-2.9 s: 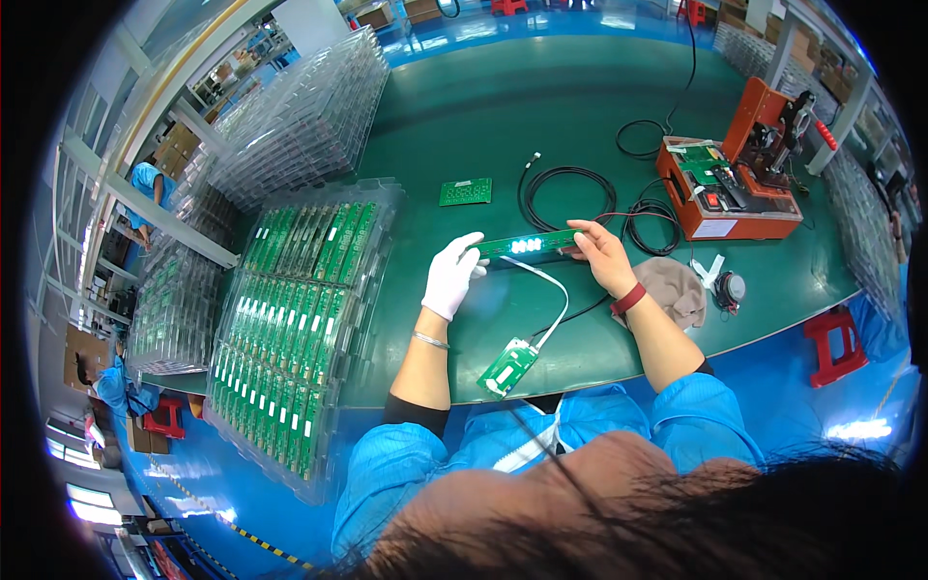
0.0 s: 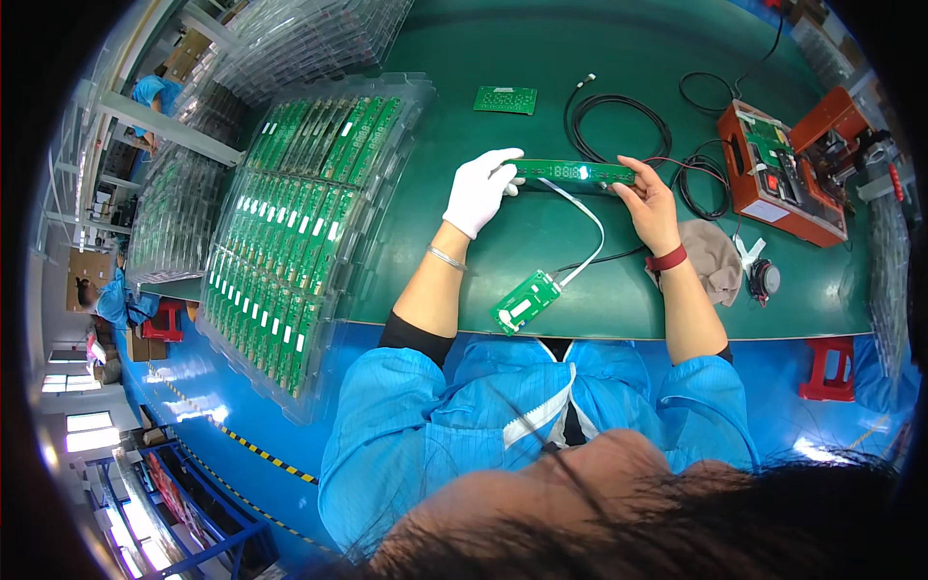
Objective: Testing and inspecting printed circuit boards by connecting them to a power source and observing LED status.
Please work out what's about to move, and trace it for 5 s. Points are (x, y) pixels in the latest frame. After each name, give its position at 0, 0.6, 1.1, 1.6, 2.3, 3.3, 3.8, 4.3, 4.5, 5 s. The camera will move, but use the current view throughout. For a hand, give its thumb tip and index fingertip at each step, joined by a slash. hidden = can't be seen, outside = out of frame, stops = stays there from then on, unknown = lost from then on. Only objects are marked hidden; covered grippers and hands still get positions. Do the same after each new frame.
left hand: (508, 172)/(518, 157) (519, 176)/(518, 162) (518, 175)/(517, 161) (517, 175)/(516, 161) (528, 186)/(523, 159) (526, 186)/(519, 161) (525, 186)/(517, 158) (523, 185)/(517, 158) (524, 186)/(516, 158) (536, 191)/(531, 160)

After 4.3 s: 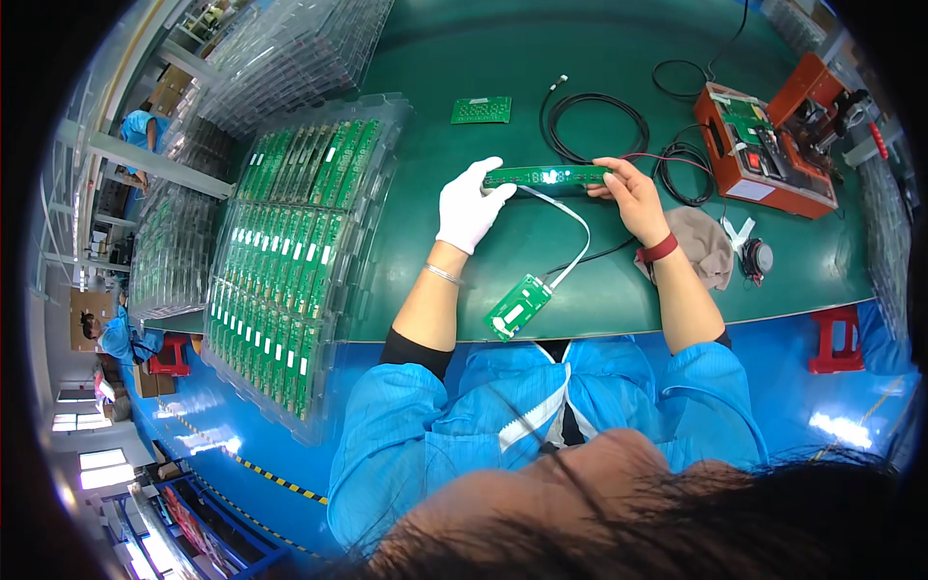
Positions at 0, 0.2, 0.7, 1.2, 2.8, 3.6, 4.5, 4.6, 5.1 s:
long green LED circuit board: (548, 177) (549, 179) (563, 181) (558, 178) hidden (553, 173) (551, 183) (548, 183) (480, 134)
thin red and black power wire: (651, 155) (651, 155) (651, 155) (651, 155) (651, 155) (651, 155) (678, 178) (672, 181) (666, 201)
right hand: (608, 179)/(596, 163) (607, 181)/(597, 163) (598, 185)/(601, 161) (597, 181)/(599, 164) (753, 269)/(766, 244) (738, 183)/(746, 160) (603, 177)/(592, 165) (600, 181)/(588, 177) (588, 186)/(582, 190)

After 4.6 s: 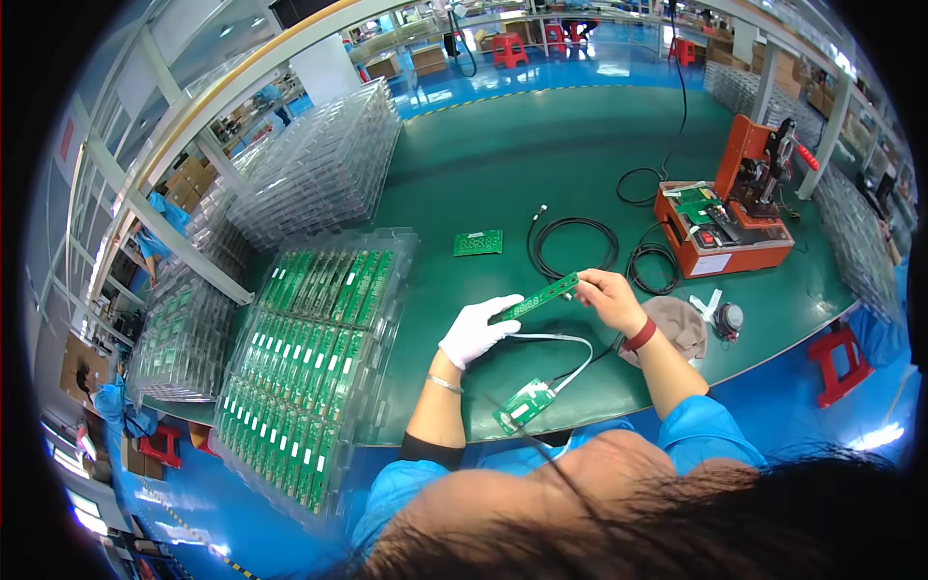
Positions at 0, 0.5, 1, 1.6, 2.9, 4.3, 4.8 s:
long green LED circuit board: (536, 299) (478, 262) (550, 286) (537, 277) (245, 338) hidden hidden
long green LED circuit board: (374, 289) (374, 289) (374, 289) (374, 289) (374, 289) (367, 283) (451, 272)
white ribbon cable: (587, 344) (587, 344) (580, 381) (579, 383) hidden (585, 371) (583, 369)
thin red and black power wire: (638, 275) (636, 293) (619, 309) stops
left hand: (514, 329)/(517, 305) (496, 303)/(495, 279) (547, 321)/(540, 289) (538, 320)/(531, 285) (241, 348)/(239, 345) (375, 277)/(364, 279) (441, 267)/(452, 249)
right hand: (578, 290)/(569, 288) (569, 296)/(566, 300) (542, 354)/(542, 357) (555, 354)/(555, 354) (580, 321)/(575, 323) (548, 321)/(543, 325) (546, 320)/(543, 321)

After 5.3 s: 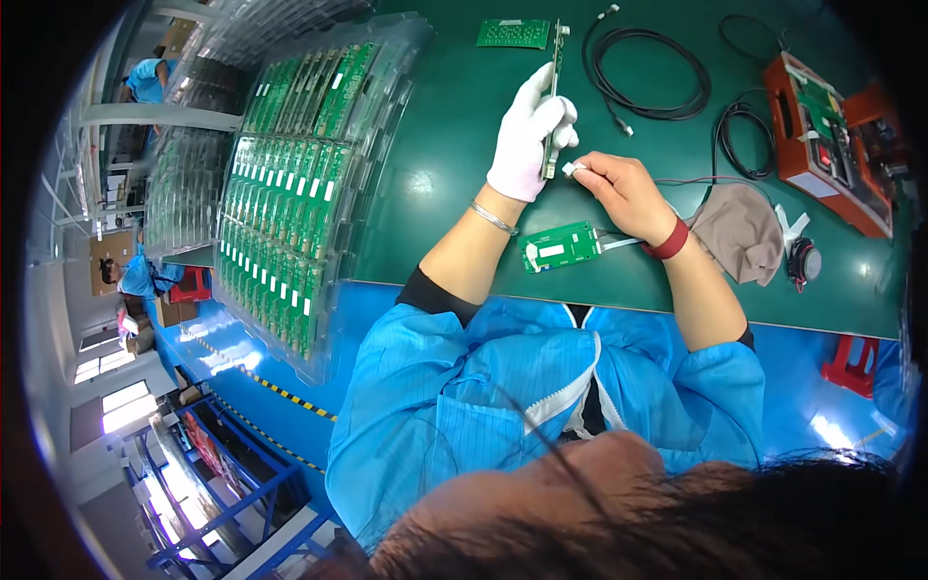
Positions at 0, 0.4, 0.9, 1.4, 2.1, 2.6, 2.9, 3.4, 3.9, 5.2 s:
long green LED circuit board: (554, 99) (573, 97) (579, 105) (582, 102) (599, 125) (605, 140) (604, 136) (592, 148) (603, 147) (589, 118)
white ribbon cable: (621, 242) (614, 243) (668, 219) (675, 219) (660, 223) stops
thin red and black power wire: (693, 180) (693, 180) (693, 180) (693, 180) (731, 126) (732, 148) (734, 150) (728, 145) (736, 138) (719, 125)
left hand: (553, 103)/(550, 70) (568, 118)/(566, 78) (578, 131)/(572, 88) (577, 126)/(573, 85) (578, 151)/(598, 116) (577, 163)/(600, 126) (578, 160)/(598, 123) (582, 168)/(598, 130) (582, 171)/(593, 132) (543, 134)/(532, 107)
right hand: (579, 174)/(579, 176) (575, 187)/(578, 192) (569, 193)/(575, 201) (573, 184)/(575, 185) (651, 119)/(634, 109) (649, 124)/(626, 121) (654, 125)/(631, 125) (646, 127)/(636, 137) (648, 125)/(642, 122) (795, 176)/(818, 156)

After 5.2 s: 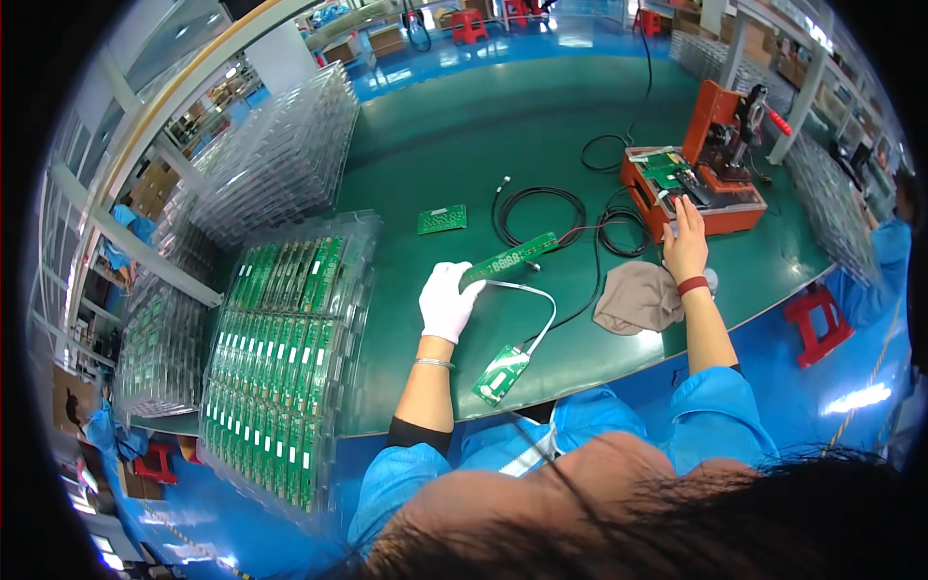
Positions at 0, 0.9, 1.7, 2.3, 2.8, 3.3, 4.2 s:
left hand: (479, 287)/(467, 269) (478, 277)/(470, 262) (455, 264)/(463, 262) stops
right hand: (669, 227)/(676, 199) (561, 244)/(548, 247) (562, 242)/(546, 242) stops

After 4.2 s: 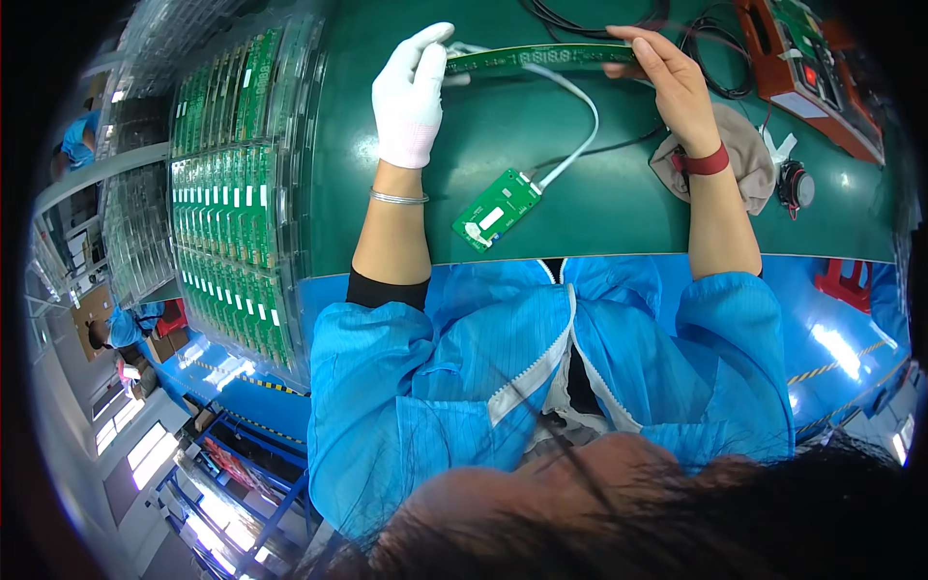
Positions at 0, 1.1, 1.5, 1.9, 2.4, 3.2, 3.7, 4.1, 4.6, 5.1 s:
long green LED circuit board: (539, 57) (537, 59) (549, 62) (550, 61) (536, 48) (524, 43) (529, 41) (536, 41) (535, 43) (546, 52)
left hand: (438, 48)/(451, 32) (483, 74)/(466, 52) (480, 75)/(483, 52) (465, 74)/(479, 48) (461, 65)/(471, 36) (442, 60)/(452, 33) (438, 59)/(450, 35) (439, 59)/(452, 33) (440, 60)/(452, 35) (457, 66)/(468, 41)
right hand: (632, 47)/(604, 24) (604, 75)/(596, 42) (614, 70)/(607, 36) (610, 71)/(607, 40) (595, 65)/(596, 28) (588, 62)/(589, 21) (583, 61)/(586, 19) (584, 61)/(589, 17) (588, 63)/(589, 23) (601, 66)/(600, 28)

